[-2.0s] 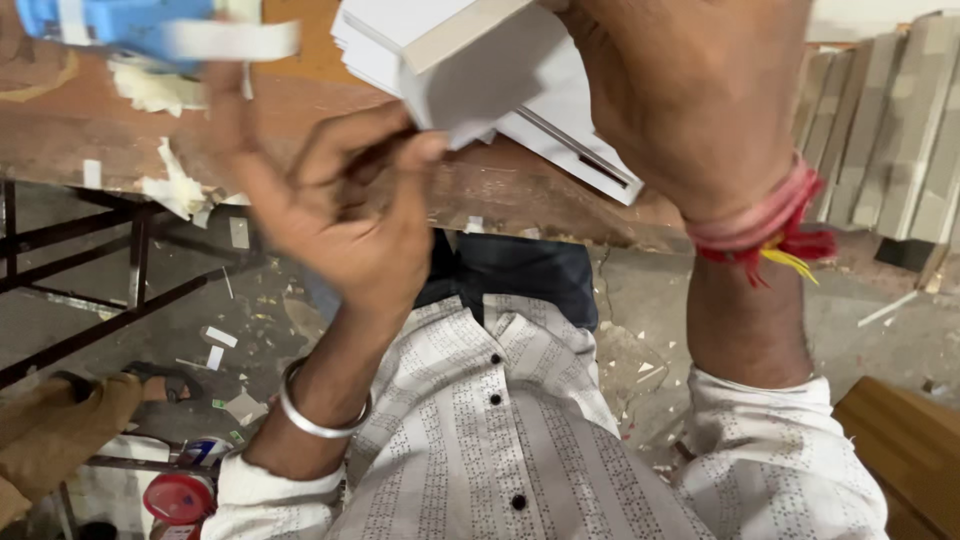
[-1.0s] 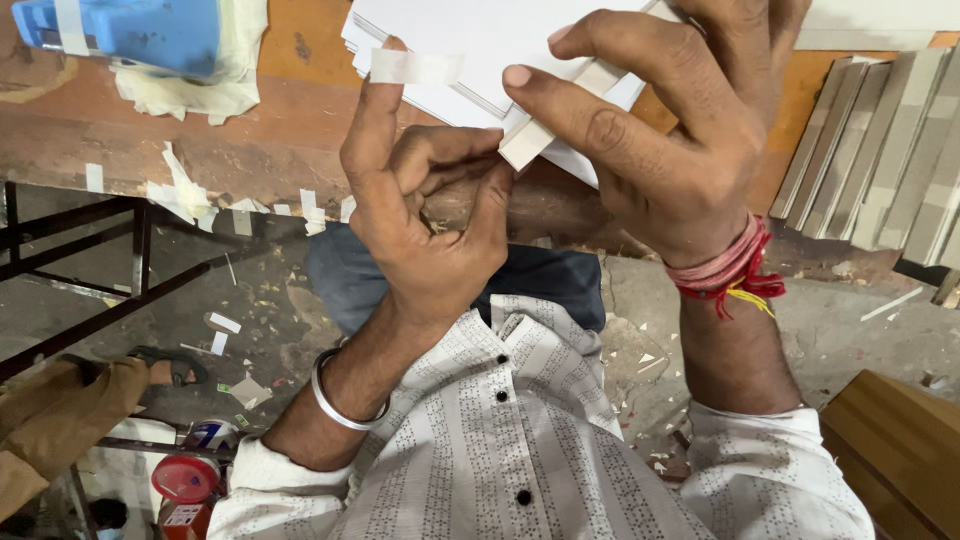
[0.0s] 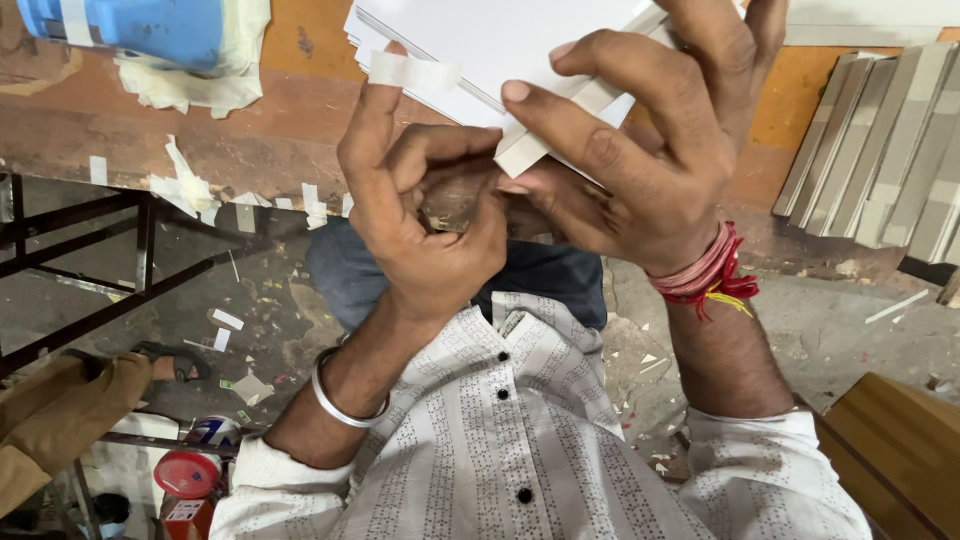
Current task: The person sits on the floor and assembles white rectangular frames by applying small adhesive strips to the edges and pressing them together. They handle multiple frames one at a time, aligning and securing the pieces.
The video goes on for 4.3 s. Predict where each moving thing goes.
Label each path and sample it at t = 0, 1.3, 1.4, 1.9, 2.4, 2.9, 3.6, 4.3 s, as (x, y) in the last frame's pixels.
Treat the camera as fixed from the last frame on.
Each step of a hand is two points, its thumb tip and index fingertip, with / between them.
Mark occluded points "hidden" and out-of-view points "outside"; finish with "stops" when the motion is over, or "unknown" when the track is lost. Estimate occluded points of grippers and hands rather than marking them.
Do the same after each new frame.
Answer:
white cardboard window frame box: (582, 93) (593, 94) (597, 91) (602, 94) (600, 99) (593, 95) stops
white adhesive strip: (414, 73) (513, 141) (519, 159) (537, 157) hidden hidden hidden hidden
left hand: (504, 166)/(388, 86) (495, 181)/(494, 162) (502, 181)/(500, 168) (519, 172)/(508, 196) (521, 164)/(503, 197) (524, 171)/(501, 199) (522, 164)/(503, 192) (506, 169)/(499, 184)
right hand: (513, 192)/(514, 93) (530, 180)/(536, 88) (537, 179)/(538, 86) (548, 180)/(543, 94) (546, 193)/(541, 105) (537, 197)/(537, 100) (547, 187)/(543, 104) (546, 203)/(544, 109)

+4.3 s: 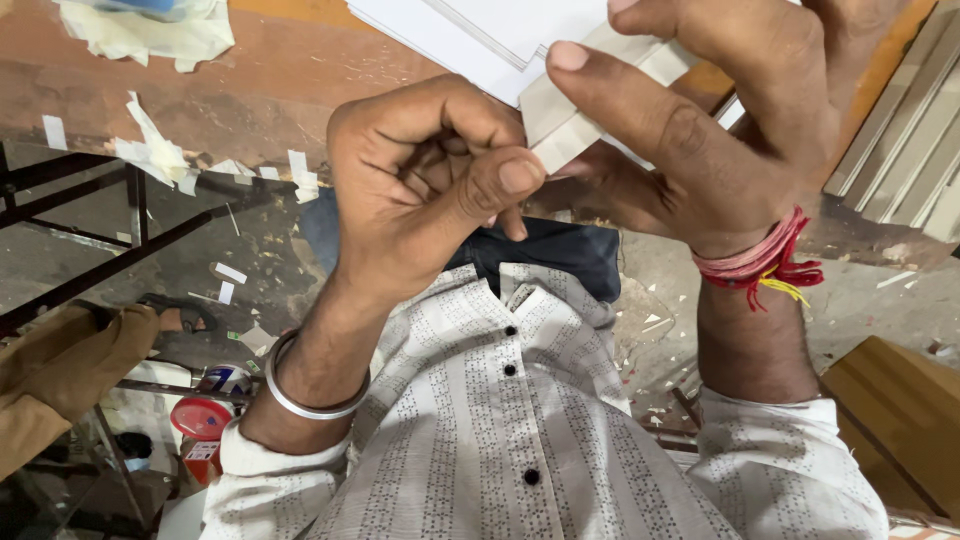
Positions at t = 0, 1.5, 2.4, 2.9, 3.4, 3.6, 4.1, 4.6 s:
white cardboard window frame box: (627, 67) (635, 71) (662, 72) (520, 52) (657, 79) (667, 77) (657, 75) (628, 105)
left hand: (521, 158)/(511, 171) (545, 131)/(488, 101) (466, 71)/(441, 28) (489, 104)/(418, 44) (615, 148)/(615, 147) (615, 158)/(605, 161) (465, 169)/(436, 140) (219, 263)/(169, 260)
right hand: (565, 193)/(570, 79) (602, 130)/(589, 76) (638, 160)/(641, 115) (582, 113)/(598, 45) (572, 187)/(676, 126) (586, 180)/(679, 125) (589, 191)/(673, 127) (605, 164)/(699, 116)

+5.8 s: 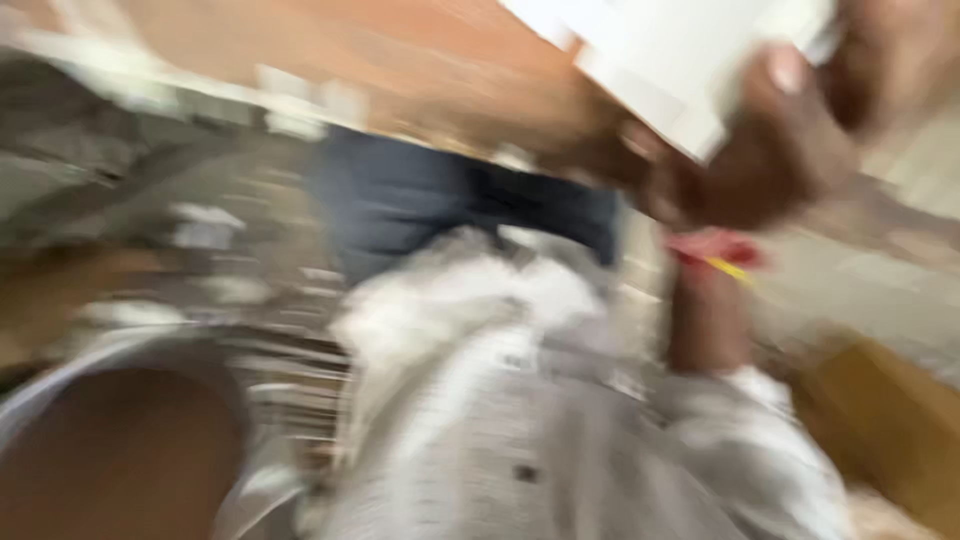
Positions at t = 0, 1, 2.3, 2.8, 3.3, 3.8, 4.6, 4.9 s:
white cardboard window frame box: (698, 52) outside (711, 3) (718, 1) (714, 38) (696, 29) (697, 2) (732, 2)
white adhesive strip: hidden hidden hidden (5, 14) (8, 28) (117, 29) (455, 31) (521, 41)
short white adhesive strip: hidden hidden hidden hidden hidden hidden (610, 95) (670, 123)
left hand: (60, 105)/outside (49, 13)/outside unknown
right hand: (653, 152)/(791, 102) (646, 138)/(753, 47) (625, 110)/(735, 21) (640, 114)/(746, 36) (643, 104)/(742, 18) (643, 96)/(741, 24) (617, 104)/(713, 30) (597, 132)/(712, 54)

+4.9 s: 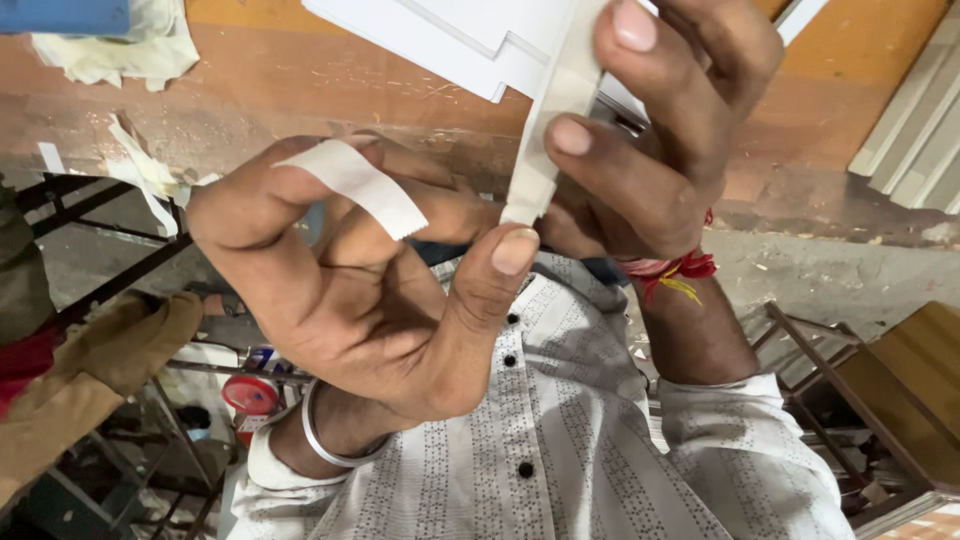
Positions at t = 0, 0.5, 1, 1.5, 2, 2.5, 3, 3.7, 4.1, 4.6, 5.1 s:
white cardboard window frame box: (567, 83) (589, 72) (596, 86) (601, 77) (558, 75) (580, 45) (564, 23) (547, 73) (502, 70) (539, 115) (558, 167)
white adhesive strip: (357, 177) (399, 162) (485, 45) (505, 27) (435, 58) hidden hidden hidden hidden hidden (347, 68)
short white adhesive strip: (521, 213) (540, 187) hidden hidden hidden hidden hidden hidden hidden hidden hidden
left hand: (519, 225)/(439, 175) (515, 190)/(368, 123) (548, 145)/(446, 33) (551, 118)/outside (527, 144)/(372, 3) (405, 82)/(191, 26) (403, 88)/(186, 46) (502, 173)/(302, 51) (379, 77)/(91, 2) (425, 125)/outside (461, 154)/(331, 54)
right hand: (502, 197)/(567, 127) (502, 218)/(569, 157) (535, 234)/(575, 123) (545, 179)/(613, 103) (508, 166)/(559, 98) (584, 113)/(709, 37) (516, 66)/(526, 43) (500, 139)/(533, 119) (504, 173)/(526, 127) (628, 78)/(708, 9) (665, 66)/(687, 51)

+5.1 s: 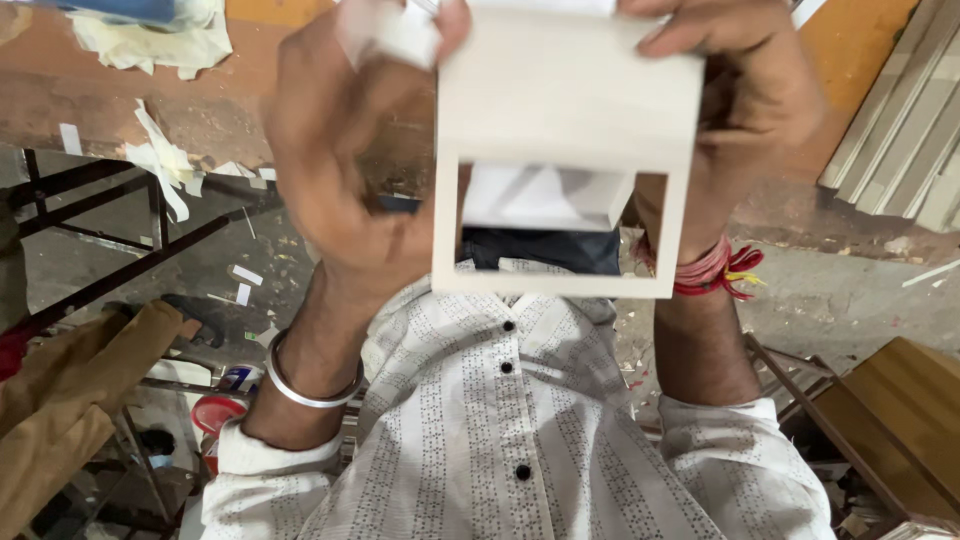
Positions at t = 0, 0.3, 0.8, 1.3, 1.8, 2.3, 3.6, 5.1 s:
white cardboard window frame box: (562, 143) (564, 64) (578, 38) (572, 35) (576, 42) (552, 41) (545, 55) (560, 84)
white adhesive strip: (393, 33) (565, 175) (565, 48) (492, 77) (501, 55) (384, 25) (514, 135) (538, 117)
left hand: (480, 123)/(390, 10) (538, 161)/(551, 124) (537, 158)/(540, 51) (539, 131)/(491, 51) (537, 119)/(495, 41) (447, 87)/(354, 11) (494, 145)/(488, 133) (537, 145)/(535, 154)
right hand: (653, 65)/(671, 52) (665, 29)/outside (578, 178)/(617, 18) (569, 171)/(599, 22) (570, 170)/(602, 28) (587, 147)/(600, 37) (585, 141)/(586, 58) (602, 154)/(626, 67)

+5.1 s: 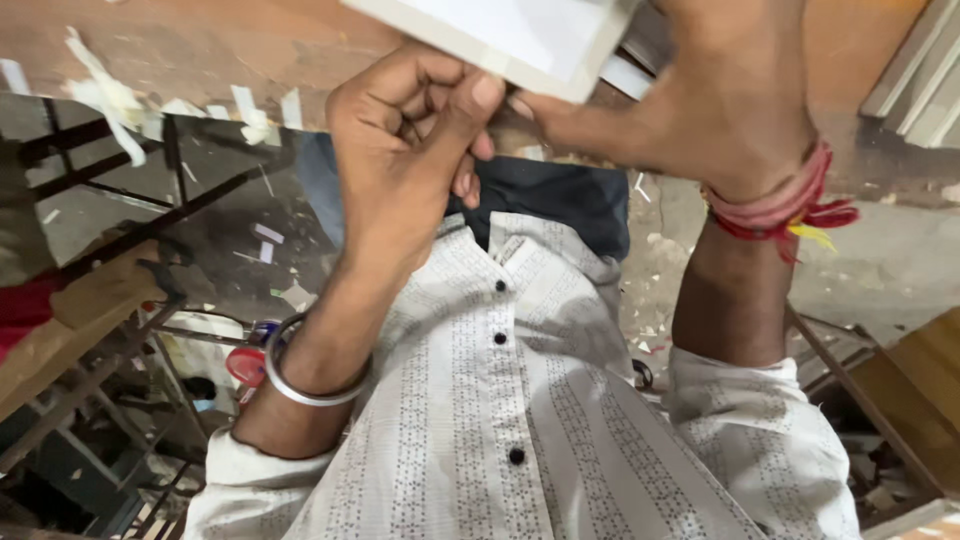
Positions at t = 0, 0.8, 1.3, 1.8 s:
white cardboard window frame box: (518, 23) (425, 213) (456, 64) (437, 39)
left hand: (491, 99)/(496, 109) (404, 162)/(419, 154) (366, 65)/(370, 98) unknown
right hand: (575, 108)/outside (538, 297)/(521, 179) (480, 169)/(539, 47) (524, 113)/outside

